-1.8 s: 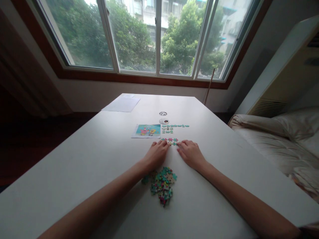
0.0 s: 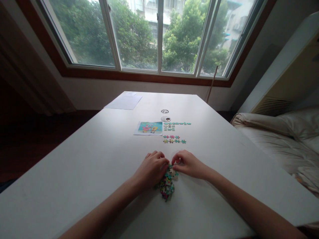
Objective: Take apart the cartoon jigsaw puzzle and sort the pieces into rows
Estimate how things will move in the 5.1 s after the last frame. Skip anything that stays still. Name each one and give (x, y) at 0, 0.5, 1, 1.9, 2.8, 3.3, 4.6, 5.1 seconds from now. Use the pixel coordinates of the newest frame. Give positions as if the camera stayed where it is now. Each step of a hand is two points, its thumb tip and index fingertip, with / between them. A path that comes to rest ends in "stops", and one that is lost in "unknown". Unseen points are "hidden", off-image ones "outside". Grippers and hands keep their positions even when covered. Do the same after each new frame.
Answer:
dark green and brown puzzle piece: (170, 164) (170, 157) (183, 141) (189, 141) stops
left hand: (167, 165)/(170, 165) (167, 158)/(167, 160) (162, 155)/(164, 155) (159, 154)/(161, 154) (158, 153)/(160, 154) (157, 153)/(159, 154) (166, 159)/(166, 162) (166, 159)/(165, 162)
right hand: (175, 167)/(173, 165) (175, 156)/(174, 157) (187, 141)/(186, 144) (190, 142)/(190, 142) (187, 140)/(186, 140) (188, 141)/(186, 141) (173, 163)/(172, 158) (173, 158)/(173, 160)

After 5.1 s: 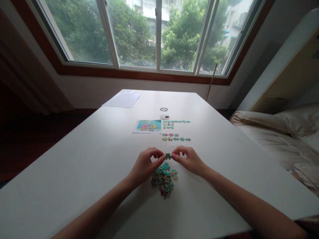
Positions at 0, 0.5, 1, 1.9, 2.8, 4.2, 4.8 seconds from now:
green straight-edged puzzle piece: (168, 156) (180, 140) (180, 130) (179, 130) (176, 128) stops
left hand: (165, 157)/(164, 160) (159, 152)/(159, 155) (157, 151)/(158, 154) (155, 149)/(155, 152) (154, 150)/(154, 153) (162, 159)/(164, 161) (164, 160)/(165, 162)
right hand: (172, 156)/(172, 158) (184, 140)/(183, 144) (183, 129)/(183, 132) (181, 127)/(178, 126) (177, 127)/(175, 125) (172, 168)/(171, 160) (172, 158)/(170, 155)

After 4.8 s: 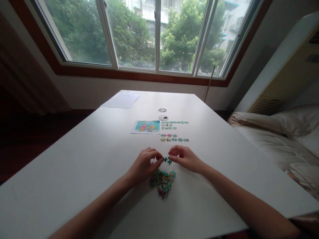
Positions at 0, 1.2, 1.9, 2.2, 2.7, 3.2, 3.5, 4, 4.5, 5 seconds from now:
teal puzzle piece: (168, 160) (173, 146) (164, 144) stops
teal-green puzzle piece: (164, 164) (164, 164) (164, 164) (164, 164) (164, 164) (165, 156) (165, 157) (172, 145) stops
left hand: (162, 160)/(163, 162) (161, 155)/(161, 159) (158, 159)/(159, 161) (161, 161)/(162, 162) (163, 165)/(165, 163) (164, 154)/(163, 155) (165, 155)/(164, 155) (150, 149)/(150, 151) (146, 155)/(144, 158) (145, 177)/(142, 170)
right hand: (170, 158)/(168, 155) (177, 148)/(177, 148) (167, 143)/(168, 144) (170, 147)/(169, 146) (172, 158)/(170, 158) (170, 157)/(169, 155) (170, 157)/(169, 157) (177, 146)/(176, 146) (175, 147)/(173, 146) (174, 149)/(170, 148)

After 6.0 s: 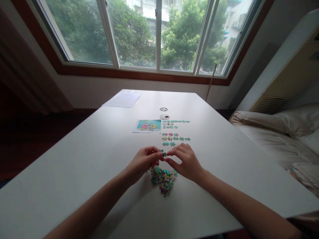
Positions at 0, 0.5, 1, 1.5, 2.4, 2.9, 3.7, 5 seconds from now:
green puzzle piece: (163, 155) (172, 145) (178, 142) stops
teal and red puzzle piece: (146, 168) (146, 168) (146, 168) (146, 168) (148, 167) (150, 164) (164, 156) (181, 135)
left hand: (164, 153)/(160, 156) (159, 154)/(158, 156) (153, 155)/(153, 158) (147, 161)/(145, 162) (146, 167)/(145, 166) (150, 166)/(147, 166) (162, 156)/(161, 156) (152, 153)/(152, 154)
right hand: (167, 159)/(168, 157) (178, 147)/(176, 146) (182, 143)/(182, 144) (182, 145)/(180, 144) (182, 145)/(179, 144) (178, 147)/(175, 147) (171, 157)/(170, 156) (187, 135)/(187, 135)

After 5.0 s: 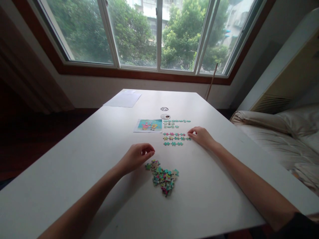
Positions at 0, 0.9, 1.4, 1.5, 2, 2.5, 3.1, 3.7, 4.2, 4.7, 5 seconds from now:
pink and blue puzzle piece: hidden (164, 159) (167, 159) (167, 159) (182, 142) (181, 148) (171, 150) (173, 156) (174, 157) (168, 159) (167, 156)
left hand: (154, 153)/(154, 154) (160, 160)/(160, 161) (164, 161)/(164, 163) (165, 162)/(164, 163) (155, 155)/(156, 155) (153, 154)/(155, 155) (154, 155)/(155, 157) (157, 158)/(157, 160) (159, 159)/(160, 162) (167, 162)/(167, 164) (165, 156)/(164, 160)
right hand: (189, 134)/(188, 135) (170, 162)/(171, 161) (170, 161)/(171, 162) (170, 161)/(171, 162) (187, 146)/(184, 144) (190, 140)/(189, 138) (175, 156)/(170, 153) (172, 160)/(174, 156) (173, 162)/(174, 156) (168, 160)/(171, 157) (171, 153)/(171, 156)

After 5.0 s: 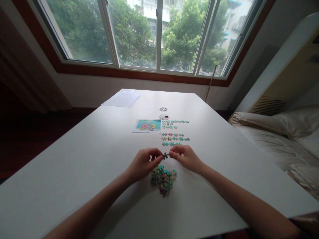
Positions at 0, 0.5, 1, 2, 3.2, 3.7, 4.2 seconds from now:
pink and blue puzzle piece: (165, 156) (175, 143) (187, 132) (187, 136) stops
dark multicolored puzzle piece: hidden hidden hidden hidden (154, 163) (161, 161) (165, 162)
left hand: (163, 156)/(162, 161) (160, 154)/(160, 156) (156, 152)/(156, 155) (155, 152)/(155, 154) (154, 163)/(154, 164) (161, 157)/(162, 157) (163, 159)/(165, 160)
right hand: (169, 153)/(170, 156) (179, 144)/(179, 148) (191, 133)/(190, 137) (190, 136)/(188, 135) (178, 149)/(175, 150) (168, 163)/(167, 164) (168, 162)/(168, 165)

